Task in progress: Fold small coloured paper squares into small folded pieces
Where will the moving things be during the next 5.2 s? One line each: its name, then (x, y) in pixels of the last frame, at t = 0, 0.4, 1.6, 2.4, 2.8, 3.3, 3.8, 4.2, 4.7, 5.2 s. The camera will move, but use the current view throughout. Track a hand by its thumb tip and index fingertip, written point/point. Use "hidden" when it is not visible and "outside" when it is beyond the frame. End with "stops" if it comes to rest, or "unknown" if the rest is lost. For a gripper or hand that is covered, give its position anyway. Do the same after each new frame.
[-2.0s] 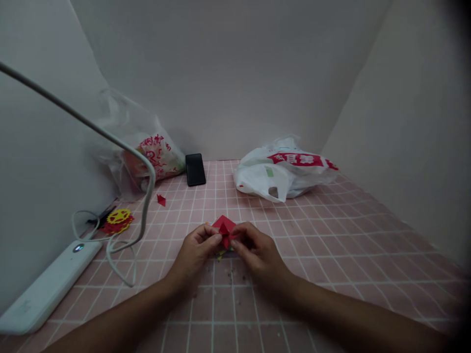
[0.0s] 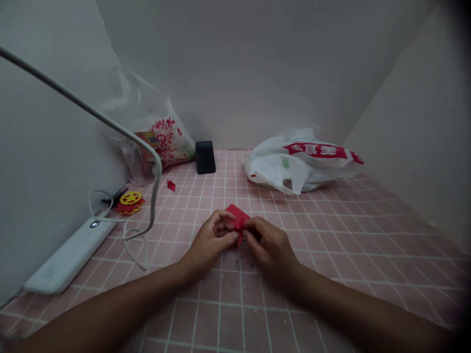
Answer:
small folded red paper piece: (239, 230) (237, 234) (163, 193) (167, 189) (168, 187) (238, 239) (238, 232) stops
left hand: (242, 234)/(234, 223) (240, 233)/(235, 229) (165, 189)/(162, 187) unknown
right hand: (247, 231)/(243, 233) (246, 231)/(242, 232) (244, 222)/(243, 222) (243, 224)/(241, 225) (243, 224)/(241, 225) (239, 232)/(239, 233) (243, 231)/(243, 238) stops

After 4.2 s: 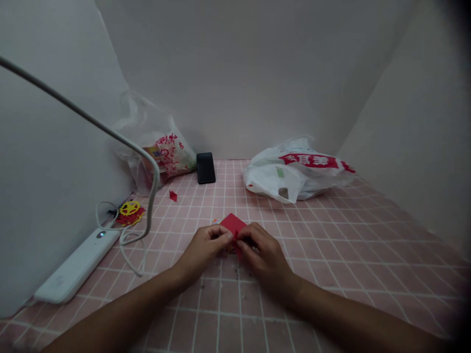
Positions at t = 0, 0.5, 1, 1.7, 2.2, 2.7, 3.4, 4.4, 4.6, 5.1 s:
small folded red paper piece: (236, 240) (236, 240) (237, 240) (237, 240) (238, 242) (238, 242) (236, 239) (236, 238) (237, 237) (223, 219)
left hand: (236, 235)/(232, 243) (236, 236)/(231, 242) (236, 235)/(230, 242) (236, 236)/(231, 243) (237, 236)/(231, 243) (237, 237)/(231, 243) (234, 235)/(227, 234) (234, 235)/(229, 235) (239, 243)/(232, 232) (224, 224)/(221, 222)
right hand: (240, 241)/(239, 246) (240, 239)/(240, 246) (241, 240)/(240, 246) (241, 239)/(240, 245) (240, 240)/(240, 247) (241, 241)/(239, 247) (240, 239)/(239, 243) (243, 237)/(240, 241) (243, 237)/(239, 241) (244, 234)/(241, 230)

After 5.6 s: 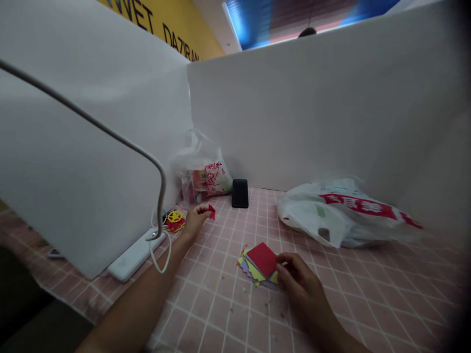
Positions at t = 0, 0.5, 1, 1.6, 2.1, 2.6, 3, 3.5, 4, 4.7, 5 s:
small folded red paper piece: (211, 210) (267, 273) (267, 267) (269, 272) (268, 271) (269, 272) stops
left hand: (215, 213)/(214, 212) (270, 272)/(262, 265) (266, 259)/(260, 266) (270, 264)/(261, 271) (270, 264)/(261, 270) (270, 266)/(262, 272) stops
right hand: (277, 264)/(274, 263) (270, 270)/(269, 266) (273, 271)/(270, 274) (272, 272)/(271, 277) stops

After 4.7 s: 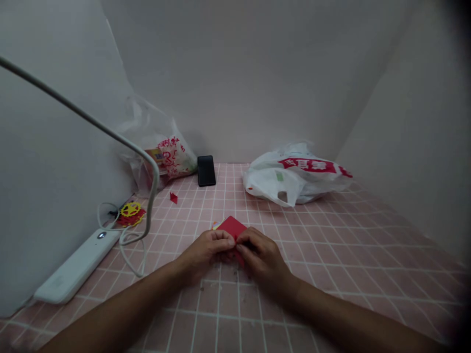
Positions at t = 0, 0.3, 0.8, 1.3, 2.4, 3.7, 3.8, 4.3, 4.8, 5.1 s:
small folded red paper piece: (235, 248) (236, 247) (236, 246) (235, 242) (167, 197) (167, 204) stops
left hand: (237, 242)/(232, 246) (236, 242)/(232, 247) (236, 238)/(230, 242) (234, 232)/(230, 242) (168, 194)/(167, 193) unknown
right hand: (238, 245)/(234, 249) (238, 245)/(235, 250) (238, 243)/(236, 247) (241, 239)/(237, 245) (243, 235)/(241, 234) (241, 236)/(239, 237) (241, 237)/(239, 238) stops

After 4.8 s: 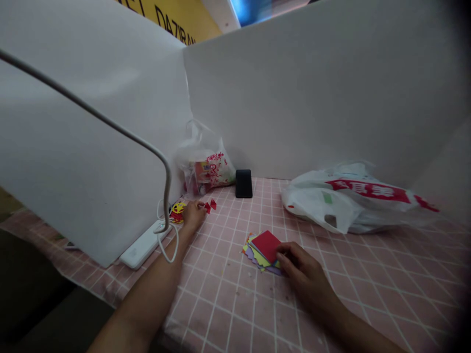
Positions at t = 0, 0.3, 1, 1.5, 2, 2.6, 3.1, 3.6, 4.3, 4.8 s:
right hand: (278, 253)/(275, 256) (278, 254)/(275, 256) (277, 254)/(274, 256) (277, 254)/(273, 256) (277, 255)/(273, 258) (277, 255)/(274, 259) (276, 254)/(274, 258) (281, 252)/(278, 253) (271, 261)/(269, 246) (267, 274)/(265, 248)

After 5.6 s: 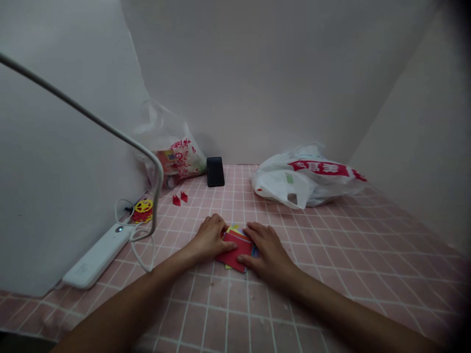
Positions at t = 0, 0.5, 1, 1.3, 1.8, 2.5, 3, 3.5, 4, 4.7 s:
stack of coloured paper squares: (235, 249) (241, 230) (241, 230) (240, 231) (240, 229) (243, 232) (240, 232) (244, 234) stops
left hand: (235, 245)/(229, 234) (239, 231)/(233, 221) (242, 238)/(233, 212) (240, 239)/(237, 218) (243, 239)/(239, 219) (241, 239)/(238, 220) (245, 238)/(241, 223) (241, 240)/(239, 221) (241, 240)/(238, 218) (243, 236)/(242, 223)
right hand: (239, 257)/(240, 233) (250, 236)/(244, 224) (247, 245)/(247, 216) (247, 239)/(248, 211) (245, 238)/(243, 214) (262, 220)/(257, 211) (239, 242)/(237, 214) (257, 225)/(253, 210) (266, 218)/(255, 208) (252, 225)/(243, 221)

